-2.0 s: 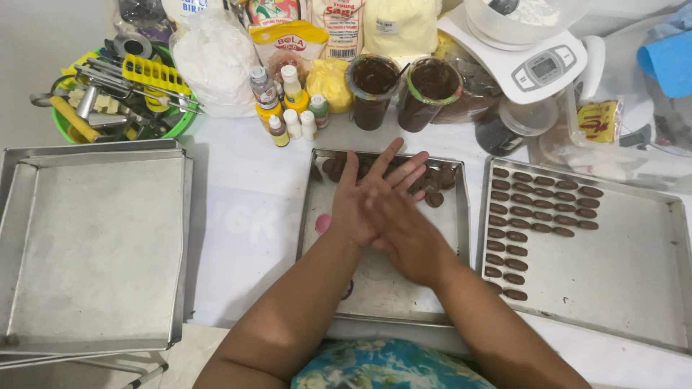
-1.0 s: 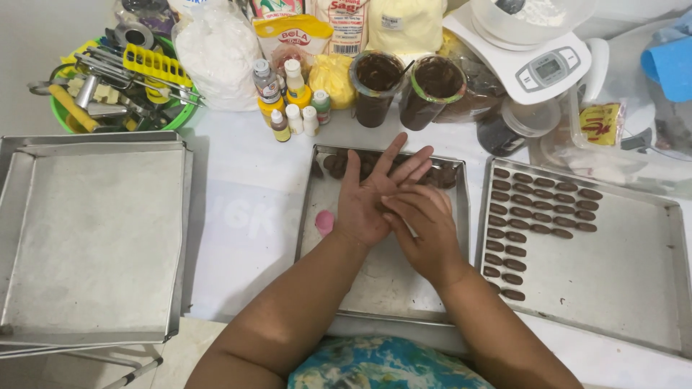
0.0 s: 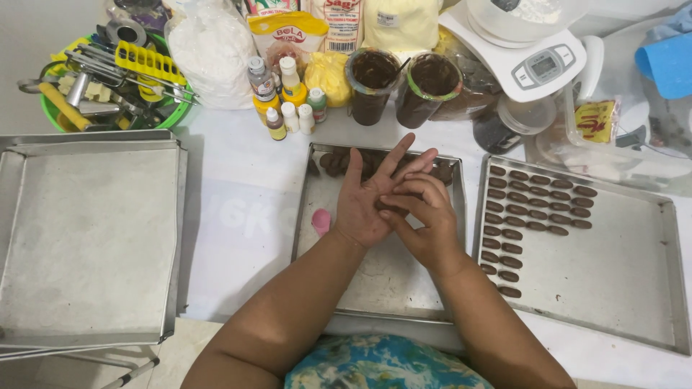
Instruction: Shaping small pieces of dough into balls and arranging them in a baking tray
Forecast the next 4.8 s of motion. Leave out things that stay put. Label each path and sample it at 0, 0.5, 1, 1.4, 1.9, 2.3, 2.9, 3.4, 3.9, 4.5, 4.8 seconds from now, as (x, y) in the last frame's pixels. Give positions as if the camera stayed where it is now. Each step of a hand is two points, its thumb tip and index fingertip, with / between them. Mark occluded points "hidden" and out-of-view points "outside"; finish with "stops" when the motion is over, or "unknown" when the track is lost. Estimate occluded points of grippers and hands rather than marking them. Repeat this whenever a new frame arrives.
brown chocolate dough piece: (387, 204) (387, 207) (395, 208) (577, 203) (583, 238) (576, 237) (580, 237) stops
brown chocolate dough piece: (432, 196) (432, 196) (432, 196) (432, 196) (432, 196) (432, 196) (432, 196) (431, 198) (436, 193) (407, 192) (393, 192)
left hand: (351, 149)/(412, 136) (349, 151)/(411, 138) (347, 148)/(407, 135) (348, 147)/(400, 133) (345, 149)/(396, 135) (342, 149)/(393, 134) (335, 147)/(380, 129) (328, 145)/(371, 128) (335, 144)/(378, 131) (358, 147)/(396, 139) (349, 150)/(385, 134)
right hand: (380, 211)/(384, 196) (382, 218)/(389, 186) (389, 213)/(391, 198) (572, 214)/(583, 198) (583, 244)/(589, 234) (579, 242)/(582, 235) (541, 183)/(534, 171) (439, 199)/(447, 193) (433, 198)/(440, 193) (387, 203)/(372, 189) (387, 209)/(364, 188)

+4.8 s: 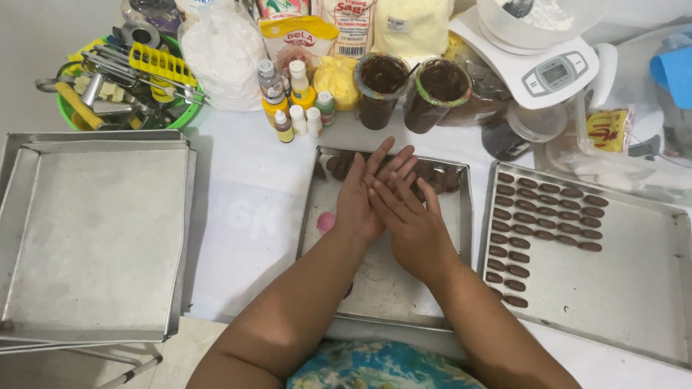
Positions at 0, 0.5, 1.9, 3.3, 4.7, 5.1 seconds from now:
brown chocolate dough piece: (399, 197) (372, 196) hidden hidden hidden hidden
left hand: (356, 154)/(392, 139) (352, 151)/(391, 135) (363, 155)/(411, 149) (335, 147)/(383, 129) (355, 153)/(406, 144) (352, 150)/(401, 140)
right hand: (392, 213)/(370, 192) (398, 212)/(373, 188) (391, 205)/(379, 191) (371, 235)/(361, 204) (379, 215)/(378, 178) (380, 218)/(379, 180)

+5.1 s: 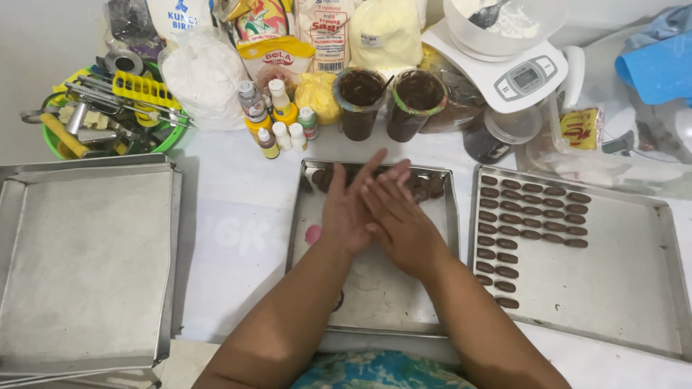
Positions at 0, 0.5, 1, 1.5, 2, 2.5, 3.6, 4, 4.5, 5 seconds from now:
left hand: (335, 162)/(382, 149) (317, 161)/(363, 141) (330, 162)/(377, 149) (335, 164)/(386, 151) (325, 161)/(375, 146) (316, 163)/(363, 143) (330, 163)/(379, 149) (332, 162)/(380, 149) (327, 162)/(374, 146) (323, 163)/(371, 145)
right hand: (366, 226)/(362, 190) (366, 233)/(358, 200) (350, 253)/(336, 222) (354, 238)/(347, 202) (366, 222)/(365, 186) (367, 233)/(358, 202) (360, 232)/(353, 197) (357, 237)/(347, 203) (364, 227)/(356, 195) (364, 227)/(357, 197)

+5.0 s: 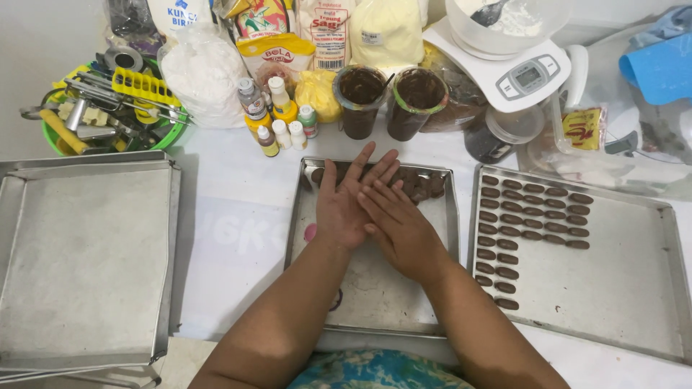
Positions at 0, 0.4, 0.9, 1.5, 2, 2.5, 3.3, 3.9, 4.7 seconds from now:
right hand: (365, 226)/(358, 196) (362, 228)/(354, 194) (363, 226)/(356, 192) (358, 242)/(348, 212) (356, 242)/(344, 211) (355, 242)/(343, 211) (349, 256)/(334, 227) (358, 236)/(352, 200) (365, 223)/(364, 181)

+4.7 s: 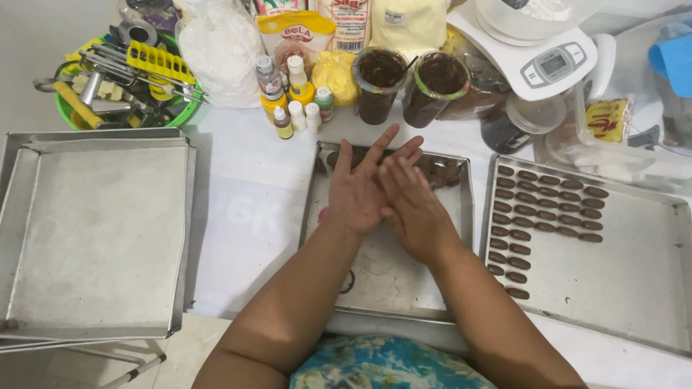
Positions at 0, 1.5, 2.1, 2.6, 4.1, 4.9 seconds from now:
brown chocolate dough piece: hidden (402, 220) (546, 228) (543, 229) (551, 242) (551, 242)
left hand: (341, 140)/(395, 127) (328, 139)/(377, 121) (331, 140)/(379, 123) (329, 141)/(376, 125) (357, 145)/(398, 138) (344, 145)/(395, 131)
right hand: (380, 212)/(381, 169) (405, 228)/(403, 220) (559, 230)/(560, 223) (543, 243)/(538, 236) (388, 209)/(384, 185) (357, 235)/(345, 202)

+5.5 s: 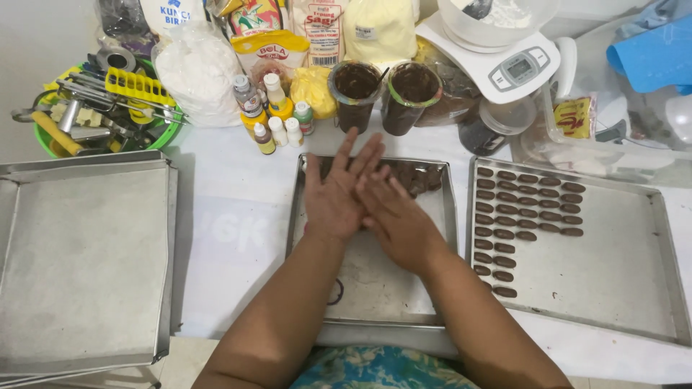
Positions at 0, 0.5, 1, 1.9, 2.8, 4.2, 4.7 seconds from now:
left hand: (306, 154)/(354, 130) (319, 153)/(366, 135) (330, 155)/(384, 143) (319, 152)/(370, 137) (315, 153)/(364, 136) (324, 153)/(375, 140) (327, 152)/(377, 140)
right hand: (363, 219)/(356, 185) (345, 244)/(329, 215) (352, 224)/(343, 193) (365, 216)/(359, 182) (358, 226)/(349, 195) (352, 236)/(340, 204) (353, 230)/(346, 196)

